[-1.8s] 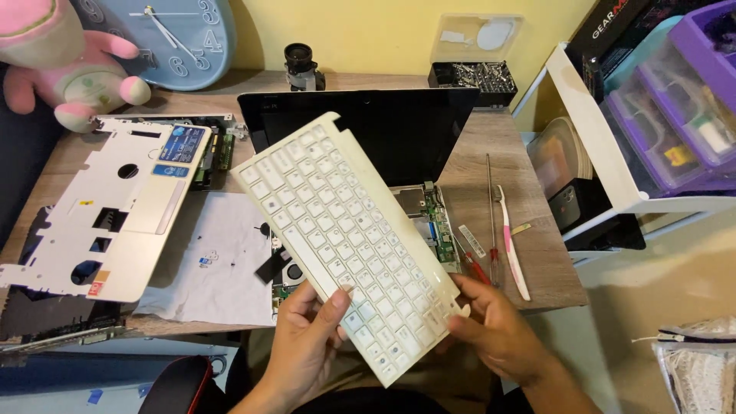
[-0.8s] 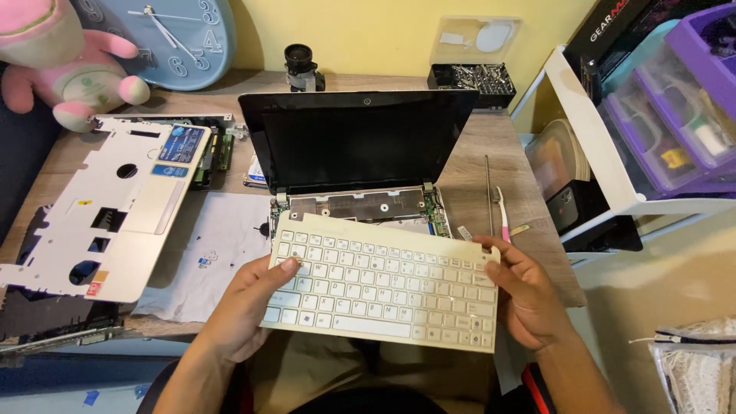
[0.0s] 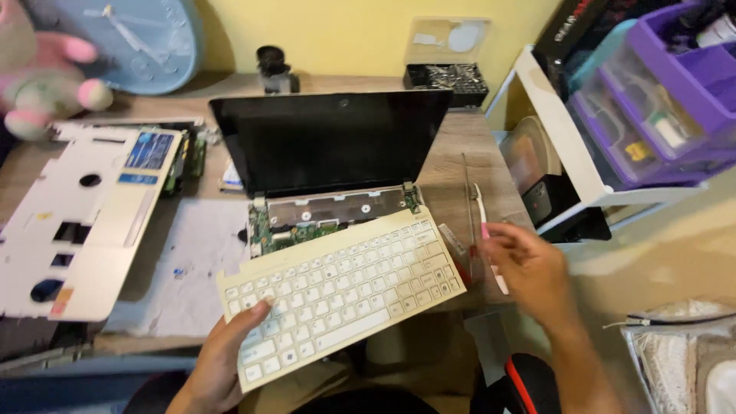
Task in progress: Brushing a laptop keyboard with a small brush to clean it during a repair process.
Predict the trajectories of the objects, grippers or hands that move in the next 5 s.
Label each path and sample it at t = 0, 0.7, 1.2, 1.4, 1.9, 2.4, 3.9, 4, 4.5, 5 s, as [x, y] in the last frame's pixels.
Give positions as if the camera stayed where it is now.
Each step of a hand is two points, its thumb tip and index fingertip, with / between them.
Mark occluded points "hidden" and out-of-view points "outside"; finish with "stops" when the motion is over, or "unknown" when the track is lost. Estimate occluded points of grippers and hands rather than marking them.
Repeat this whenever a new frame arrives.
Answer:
pink and white toothbrush: [486, 236] [499, 231] [411, 313] [413, 306] [413, 306] [388, 316] [386, 323] [421, 298] [378, 351] [382, 332]
left hand: [268, 307]/[291, 290] [281, 317]/[302, 288] stops
right hand: [481, 253]/[480, 232] [507, 260]/[499, 232] [432, 337]/[421, 306] [427, 342]/[417, 311] [427, 343]/[411, 311] [418, 341]/[404, 313] [418, 350]/[405, 328] [430, 342]/[416, 314] [405, 366]/[393, 344] [406, 358]/[395, 345]

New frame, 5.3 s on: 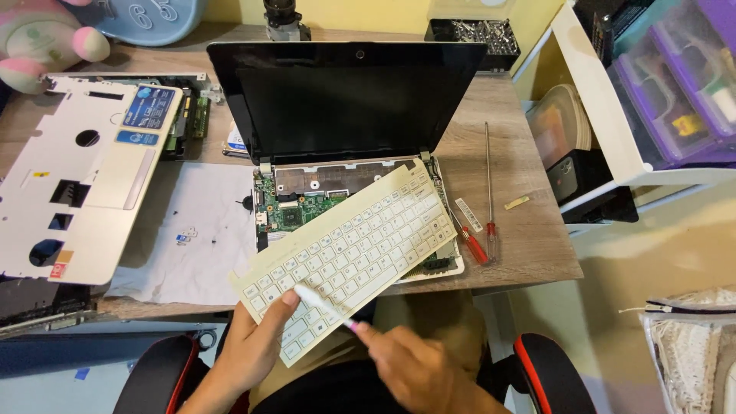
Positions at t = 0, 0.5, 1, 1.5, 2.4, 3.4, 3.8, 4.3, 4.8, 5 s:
pink and white toothbrush: [351, 324] [391, 273] [349, 314] [439, 238] [450, 223] [366, 293] [370, 289] [341, 327] [413, 253] [366, 312]
left hand: [294, 294]/[306, 257] [296, 298]/[311, 263] [299, 295]/[312, 262] [299, 298]/[312, 260] [301, 298]/[316, 263] [302, 298]/[315, 266] [305, 308]/[321, 287] [313, 318]/[328, 287] [309, 312]/[322, 276] [305, 308]/[319, 275]
right hand: [387, 334]/[376, 320] [391, 317]/[383, 291] [391, 328]/[376, 301] [429, 291]/[425, 262] [450, 267]/[445, 232] [396, 321]/[381, 290] [386, 332]/[370, 316] [384, 339]/[364, 317] [414, 304]/[408, 273] [396, 338]/[383, 312]

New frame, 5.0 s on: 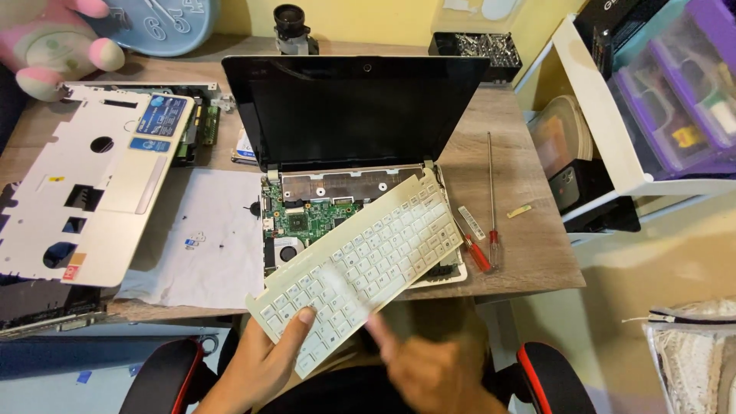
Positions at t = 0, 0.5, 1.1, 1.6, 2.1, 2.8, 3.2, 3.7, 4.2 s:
pink and white toothbrush: [369, 317] [362, 330] [415, 290] [435, 333] [393, 356] [461, 327] [437, 339] [391, 384] [417, 341]
left hand: [310, 312]/[323, 280] [306, 301]/[320, 290] [305, 302]/[318, 274] [305, 301]/[314, 266] [304, 300]/[320, 275] [295, 307]/[298, 261] [307, 316]/[315, 272] [316, 320]/[325, 275] [317, 320]/[327, 274]
right hand: [398, 344]/[386, 317] [403, 347]/[388, 317] [437, 331]/[422, 301] [448, 365]/[439, 328] [432, 369]/[413, 344] [471, 365]/[460, 329] [453, 366]/[443, 332] [407, 385]/[405, 374] [427, 374]/[413, 349]

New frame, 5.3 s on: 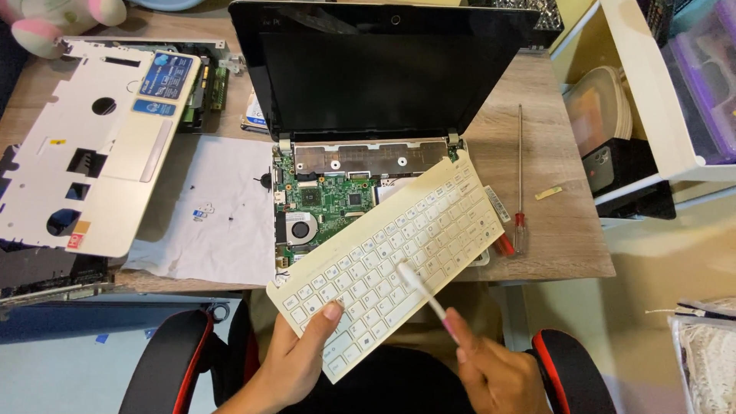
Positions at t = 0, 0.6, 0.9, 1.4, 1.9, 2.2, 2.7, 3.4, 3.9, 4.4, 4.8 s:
pink and white toothbrush: [445, 319] [428, 316] [441, 276] [391, 273] [351, 302] [425, 254] [416, 256] [450, 232] [482, 226] [435, 268] [374, 315]
left hand: [336, 306]/[348, 262] [334, 289]/[349, 257] stops
right hand: [459, 356]/[447, 322] [448, 348]/[439, 314] [459, 322]/[444, 282] [399, 321]/[387, 281] [392, 327]/[378, 291] [434, 295]/[424, 253] [449, 285]/[439, 245] [469, 268]/[462, 226] [478, 272]/[475, 230] [458, 309]/[443, 267] [414, 349]/[396, 306]

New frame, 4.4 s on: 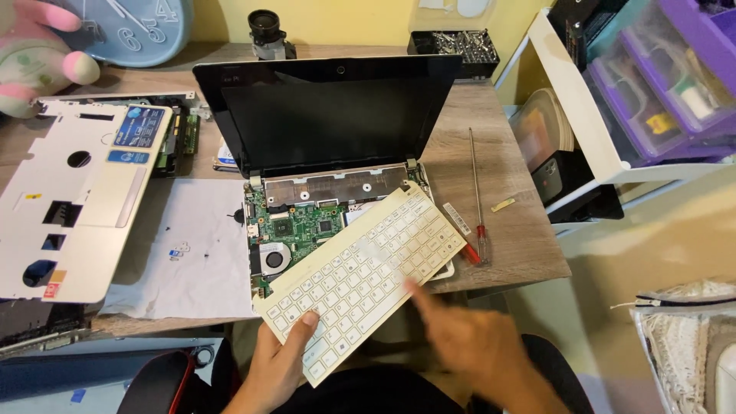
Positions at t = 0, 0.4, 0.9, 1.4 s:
pink and white toothbrush: [408, 283] [355, 334] [394, 291] [461, 251]
left hand: [312, 316]/[320, 286] [313, 317]/[322, 290] [327, 328]/[333, 291] [325, 333]/[329, 294]
right hand: [433, 320]/[414, 281] [396, 364]/[373, 322] [419, 334]/[401, 295] [464, 293]/[465, 254]

